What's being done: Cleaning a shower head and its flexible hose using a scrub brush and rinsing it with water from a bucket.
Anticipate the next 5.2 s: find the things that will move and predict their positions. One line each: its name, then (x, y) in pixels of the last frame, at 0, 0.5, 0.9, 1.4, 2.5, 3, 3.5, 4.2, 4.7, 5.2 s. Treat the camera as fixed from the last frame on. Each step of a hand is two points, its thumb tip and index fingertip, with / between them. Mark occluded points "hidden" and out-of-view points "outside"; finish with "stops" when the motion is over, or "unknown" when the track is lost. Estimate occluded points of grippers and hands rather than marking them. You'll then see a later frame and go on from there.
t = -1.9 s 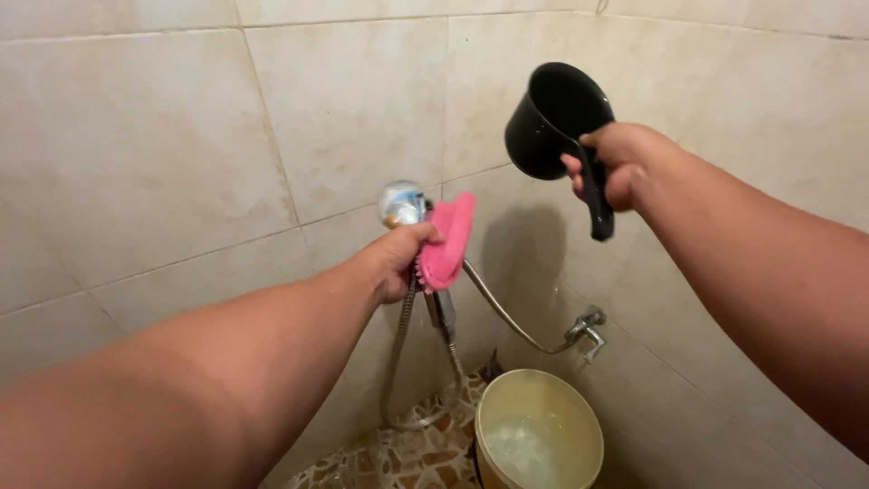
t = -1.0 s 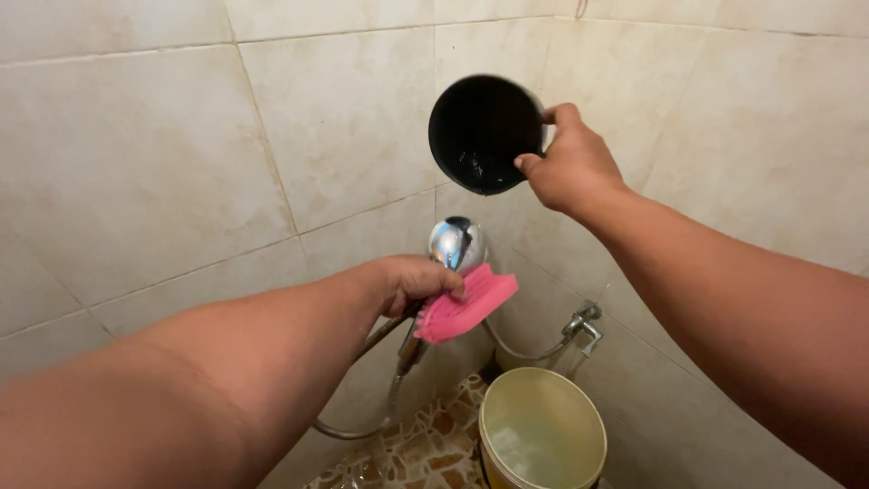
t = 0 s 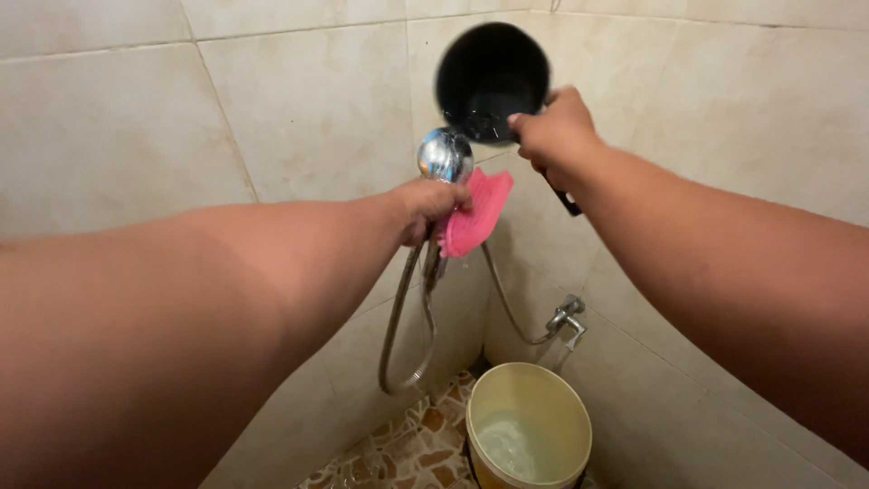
black plastic water dipper: (494, 87) (550, 171) (480, 97) (478, 83) (565, 346) (528, 440) stops
pink scrub brush: (474, 213) (456, 251) (469, 266) (465, 238) (469, 237) (473, 242) (512, 237) (524, 263) (605, 300) (655, 294)
chrome shower head with flexible hose: (443, 183) (424, 225) (440, 236) (437, 207) (434, 217) (436, 219) (452, 216) (444, 213) (434, 228) (426, 227)
left hand: (470, 206)/(466, 211) (452, 244)/(450, 247) (463, 258)/(463, 259) (460, 232)/(460, 232) (463, 230)/(468, 236) (466, 231)/(471, 238) (473, 190)/(476, 209) (438, 179)/(454, 200) (396, 194)/(415, 211) (381, 201)/(401, 216)
right hand: (512, 115)/(541, 95) (566, 177)/(564, 191) (514, 136)/(546, 96) (511, 127)/(549, 59) (585, 341)/(578, 350) (485, 229)/(469, 245) (522, 225)/(487, 239) (531, 253)/(507, 270) (610, 289)/(588, 309) (663, 283)/(635, 300)

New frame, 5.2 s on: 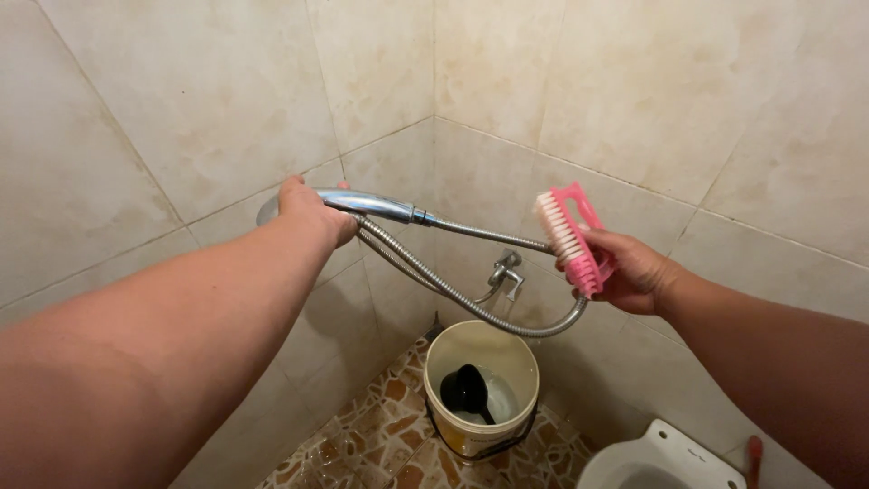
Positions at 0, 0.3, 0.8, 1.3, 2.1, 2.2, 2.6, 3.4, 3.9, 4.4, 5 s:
pink scrub brush: (573, 239) (570, 246) (558, 172) (538, 234) (516, 173) (492, 176) (423, 228) (476, 192) (439, 208) (437, 200) (488, 175)
chrome shower head with flexible hose: (348, 202) (369, 197) (396, 188) (420, 212) (406, 200) (404, 203) (398, 193) (436, 197) (416, 199) (369, 210) (379, 212)
left hand: (293, 179)/(319, 194) (330, 167)/(347, 181) (424, 183)/(421, 193) (429, 235)/(423, 240) (406, 159)/(424, 191) (386, 142)/(422, 182) (354, 152)/(418, 176) (400, 187)/(408, 200) (426, 198)/(442, 211) (359, 213)/(382, 222) (385, 220)/(385, 232)
right hand: (578, 227)/(556, 247) (573, 232)/(564, 253) (558, 164)/(558, 189) (524, 233)/(531, 251) (521, 167)/(487, 188) (500, 176)/(465, 194) (437, 207)/(411, 237) (465, 201)/(452, 217) (439, 202)/(426, 210) (446, 189)/(426, 194) (475, 162)/(505, 162)

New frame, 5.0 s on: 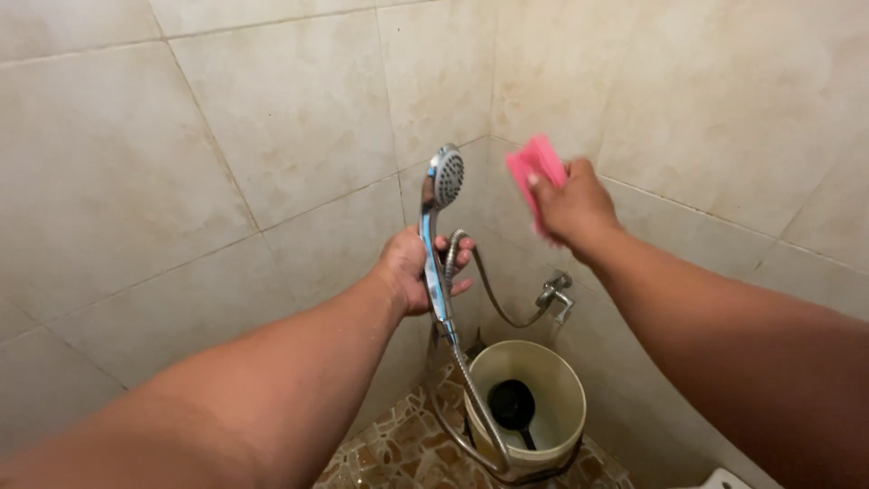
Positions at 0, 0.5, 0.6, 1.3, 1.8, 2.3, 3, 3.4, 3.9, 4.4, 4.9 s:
pink scrub brush: (539, 187) (548, 216) (539, 217) (537, 254) (512, 274) (499, 249) (507, 270) (572, 338) (571, 279) (572, 255) (563, 224)
chrome shower head with flexible hose: (430, 221) (443, 222) (437, 221) (439, 217) (446, 216) (447, 224) (417, 238) (380, 207) (443, 213) (446, 210) (463, 222)
left hand: (435, 229)/(435, 240) (440, 227)/(442, 243) (437, 220)/(445, 243) (462, 239)/(472, 239) (464, 215)/(472, 221) (475, 213)/(488, 228) (428, 216)/(445, 225) (401, 192)/(409, 200) (455, 252)/(449, 253) (441, 249)/(437, 238) (463, 258)/(460, 256)
right hand: (527, 174)/(557, 175) (534, 207)/(553, 212) (541, 199)/(552, 210) (521, 257)/(496, 257) (494, 259)/(471, 271) (496, 232)/(472, 245) (497, 256)/(467, 262) (565, 318)/(541, 328) (572, 260)/(559, 279) (577, 223)/(557, 248) (529, 207)/(558, 191)

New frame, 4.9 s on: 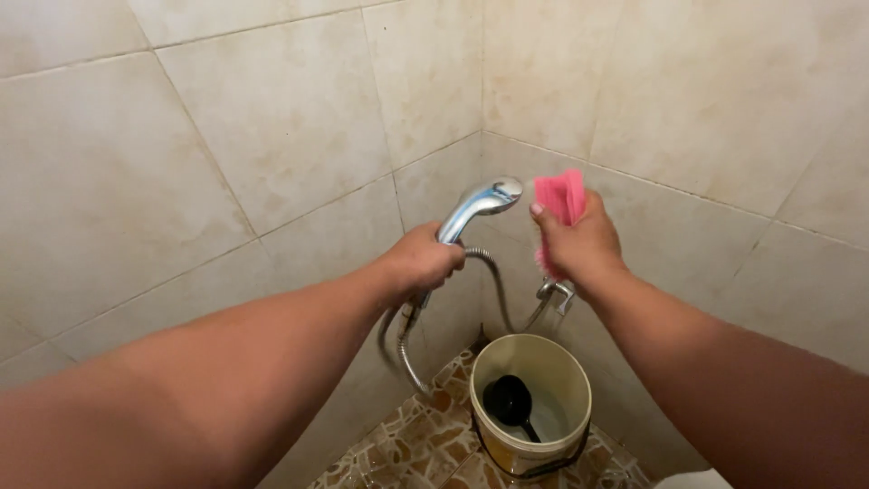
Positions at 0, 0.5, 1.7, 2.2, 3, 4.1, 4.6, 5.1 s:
pink scrub brush: (558, 217) (495, 267) (471, 291) (489, 298) (523, 286) (551, 232) (536, 248) (559, 249)
chrome shower head with flexible hose: (459, 219) (440, 207) (382, 209) (375, 207) (361, 210) (385, 223) (388, 229) (378, 228)
left hand: (459, 255)/(457, 253) (450, 243)/(448, 248) (402, 240)/(400, 250) (397, 238)/(394, 246) (372, 247)/(375, 240) (372, 272)/(370, 257) (380, 283)/(388, 259) (372, 281)/(379, 259)
right hand: (524, 201)/(552, 185) (498, 243)/(494, 260) (453, 255)/(455, 265) (465, 269)/(470, 279) (518, 258)/(514, 279) (552, 201)/(543, 226) (539, 219)/(541, 240) (551, 237)/(549, 253)

